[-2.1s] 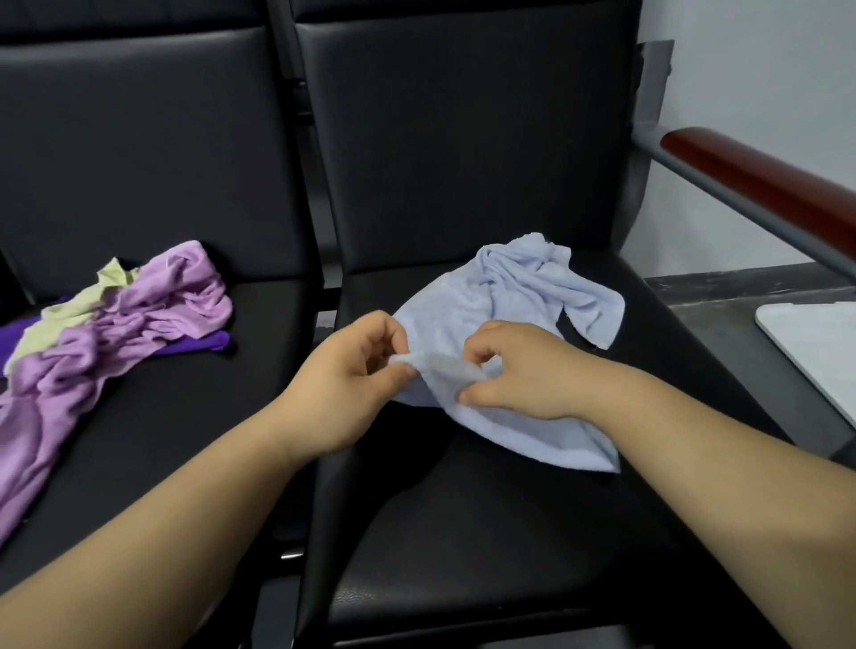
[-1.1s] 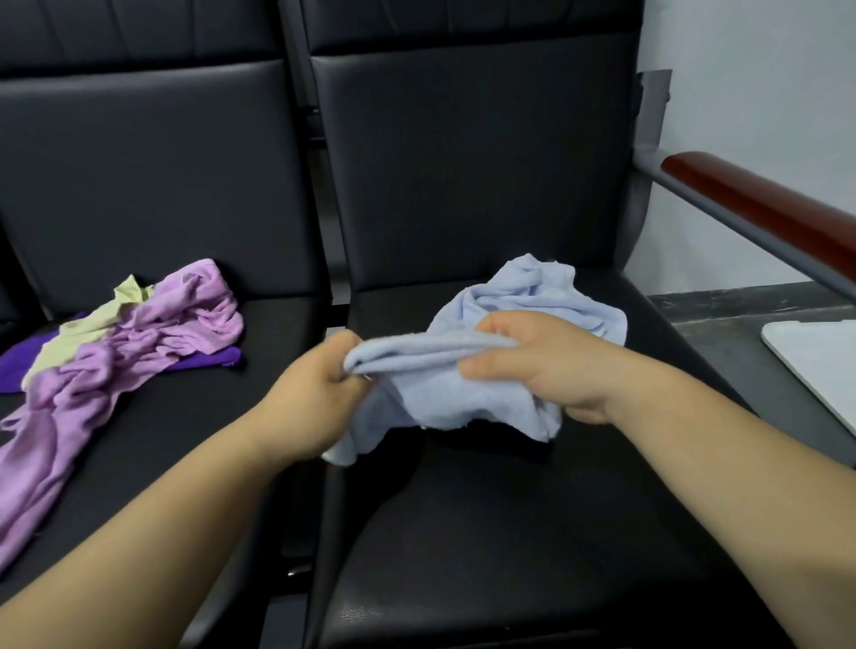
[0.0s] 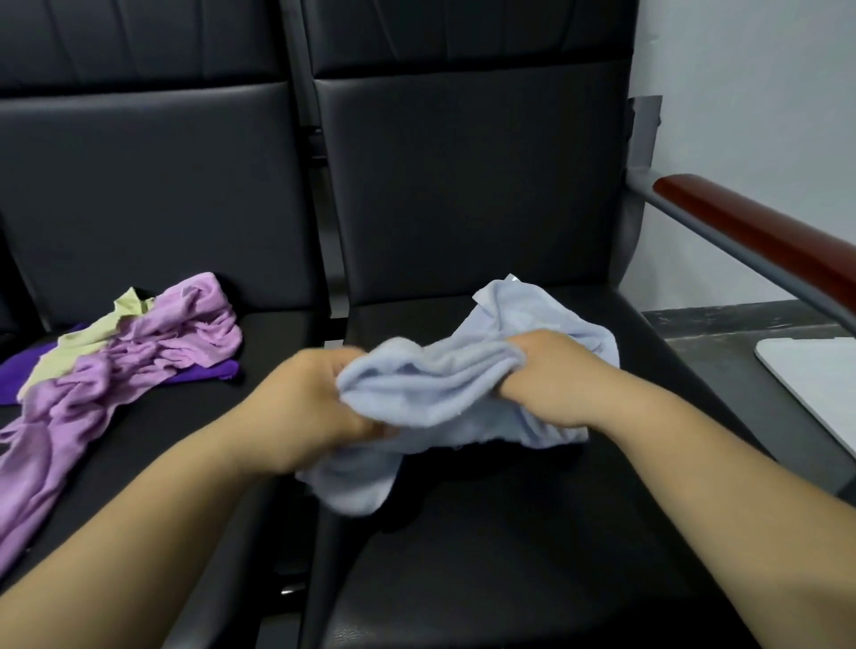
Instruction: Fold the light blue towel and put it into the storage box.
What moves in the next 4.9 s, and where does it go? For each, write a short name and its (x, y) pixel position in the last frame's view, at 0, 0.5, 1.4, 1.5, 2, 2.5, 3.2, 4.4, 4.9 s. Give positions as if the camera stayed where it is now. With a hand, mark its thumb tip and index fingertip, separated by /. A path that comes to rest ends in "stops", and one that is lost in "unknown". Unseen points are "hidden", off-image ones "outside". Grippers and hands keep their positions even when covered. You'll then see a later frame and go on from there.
light blue towel: (448, 388) (433, 398) (430, 389) (425, 398) (437, 356) (410, 165) (440, 389) (464, 506) (465, 504)
left hand: (389, 420)/(380, 408) (380, 431)/(378, 410) (380, 417)/(382, 386) (344, 416)/(337, 411) (344, 359)/(343, 327) (267, 86)/(260, 78) (380, 417)/(351, 429) (338, 421)/(319, 412) (336, 397)/(326, 402)
right hand: (486, 388)/(489, 393) (479, 364)/(471, 387) (482, 363)/(489, 383) (466, 368)/(481, 382) (508, 321)/(514, 332) (533, 96)/(535, 109) (493, 424)/(522, 424) (514, 374)/(512, 360) (509, 360)/(498, 323)

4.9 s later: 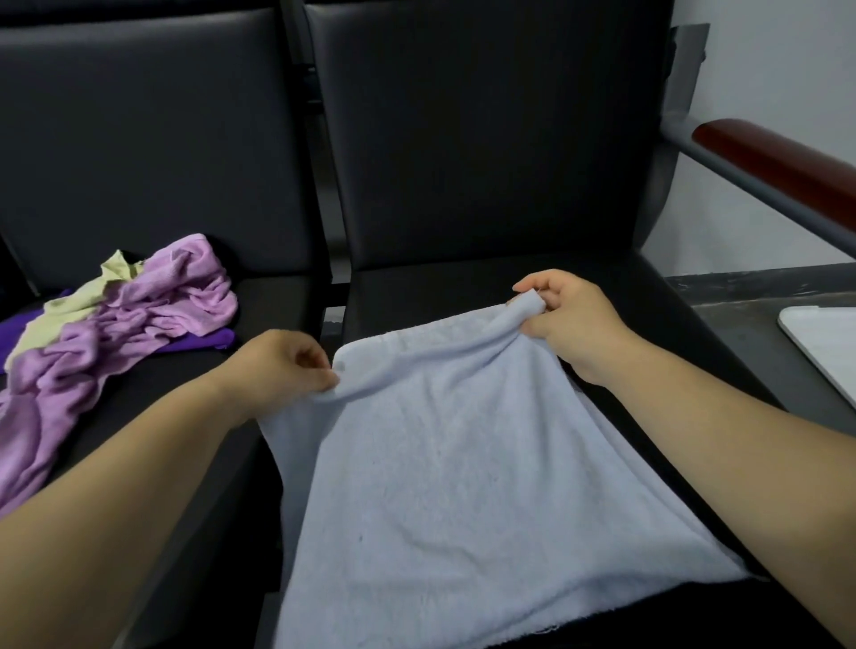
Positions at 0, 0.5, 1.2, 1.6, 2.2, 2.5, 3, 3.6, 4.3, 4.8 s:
light blue towel: (475, 482) (468, 480) (470, 469) (465, 465) (475, 478) (472, 467) (445, 209) (482, 397) (473, 360) (480, 356)
left hand: (338, 369)/(327, 375) (343, 361)/(333, 366) (340, 340)/(335, 349) (346, 343)/(337, 354) (312, 346)/(299, 339) (309, 338)/(308, 345) (285, 234)/(277, 253) (322, 353)/(322, 361) (358, 316)/(343, 287) (465, 369)/(459, 364)
right hand: (525, 331)/(514, 290) (507, 323)/(518, 308) (512, 314)/(499, 321) (507, 327)/(514, 324) (617, 319)/(601, 328) (568, 305)/(575, 297) (640, 221)/(626, 222) (630, 347)/(629, 352) (591, 292)/(597, 265) (582, 335)/(565, 336)

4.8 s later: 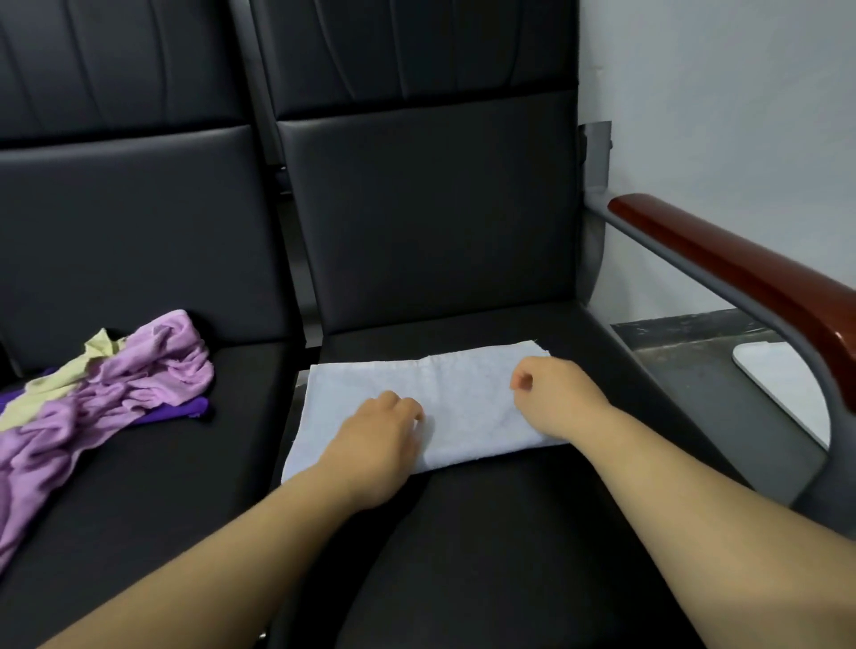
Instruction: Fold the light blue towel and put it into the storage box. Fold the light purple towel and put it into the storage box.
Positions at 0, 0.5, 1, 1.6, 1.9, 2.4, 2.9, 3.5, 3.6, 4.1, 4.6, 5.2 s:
light blue towel: (435, 408) (417, 431) (399, 418) (389, 496) (390, 452) (395, 455) (585, 383) outside outside outside hidden hidden
left hand: (419, 422)/(416, 417) (368, 420)/(351, 400) (423, 467)/(424, 468) (297, 473)/(309, 458) (305, 405)/(307, 394) (349, 434)/(336, 445) (480, 355)/(496, 332) outside outside outside (246, 421)/(246, 378) (51, 467)/(38, 452)
right hand: (526, 383)/(511, 385) (489, 445)/(475, 449) (497, 512)/(480, 464) (471, 421)/(454, 417) (458, 386)/(443, 381) (432, 418)/(462, 420) (619, 355)/(597, 322) outside outside outside (347, 431)/(341, 412) (143, 421)/(167, 386)

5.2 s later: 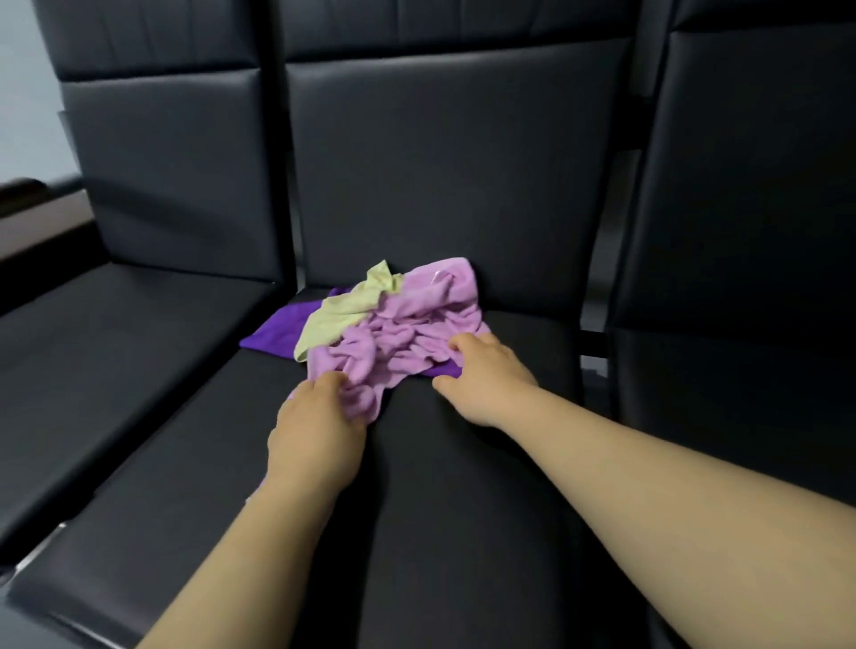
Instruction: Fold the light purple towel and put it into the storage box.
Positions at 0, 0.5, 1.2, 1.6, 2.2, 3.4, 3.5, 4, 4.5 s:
light purple towel: (395, 341) (435, 399) (642, 446) outside outside outside outside outside outside
left hand: (363, 403)/(348, 381) (441, 379)/(445, 378) (596, 431)/(616, 421) (803, 457)/(746, 384) outside outside (835, 527)/(854, 526) outside outside
right hand: (436, 379)/(451, 344) (456, 326)/(438, 359) (658, 311)/(657, 321) outside outside outside outside outside outside

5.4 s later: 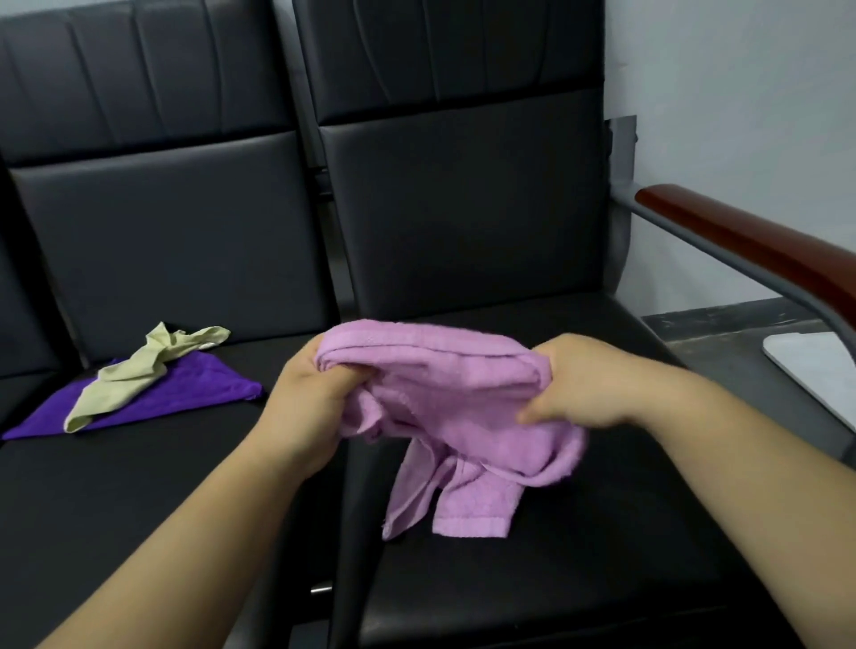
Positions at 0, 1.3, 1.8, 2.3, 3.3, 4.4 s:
light purple towel: (448, 408) (450, 381) (454, 460) (469, 505) (476, 499) (479, 505)
left hand: (379, 369)/(388, 346) (395, 429)/(396, 400) (394, 450)/(395, 460) (368, 439)/(365, 457) (349, 409)/(349, 416) (363, 409)/(357, 408)
right hand: (526, 422)/(518, 408) (537, 426)/(553, 404) (517, 466)/(550, 468) (533, 427)/(547, 433) (537, 394)/(536, 390) (531, 369)/(534, 362)

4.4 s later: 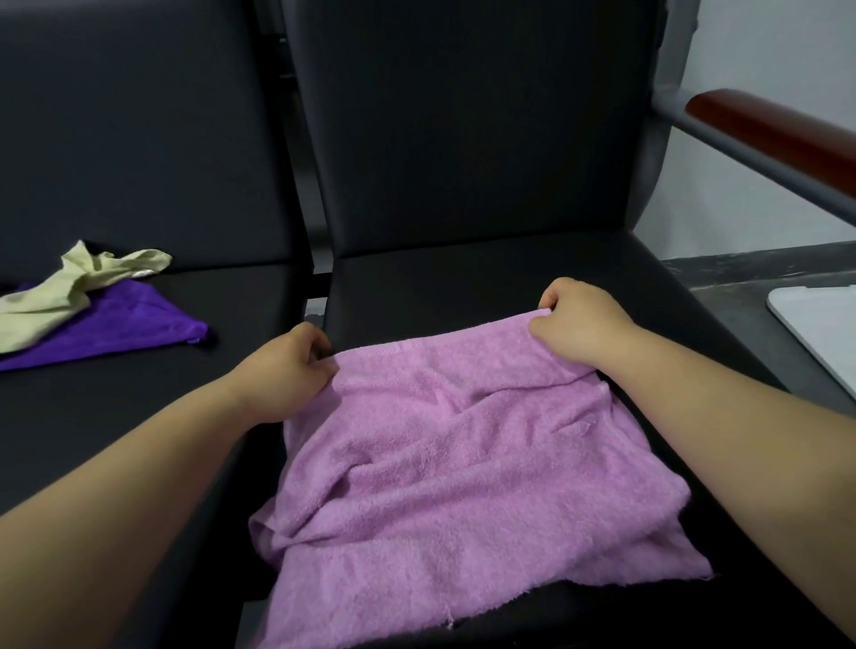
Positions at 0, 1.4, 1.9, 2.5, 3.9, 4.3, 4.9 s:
light purple towel: (468, 475) (427, 212) (484, 238) (482, 413) (476, 364) (479, 356) (483, 352)
left hand: (333, 360)/(326, 358) (184, 113)/(202, 113) (233, 220)/(239, 234) (277, 399)/(268, 406) (481, 363)/(465, 364) (423, 328)/(423, 312) (397, 432)/(433, 382)
right hand: (539, 319)/(543, 311) (628, 63)/(623, 52) (722, 153)/(697, 166) (662, 374)/(659, 376) (570, 338)/(561, 335) (525, 408)/(523, 409) (485, 448)/(481, 398)

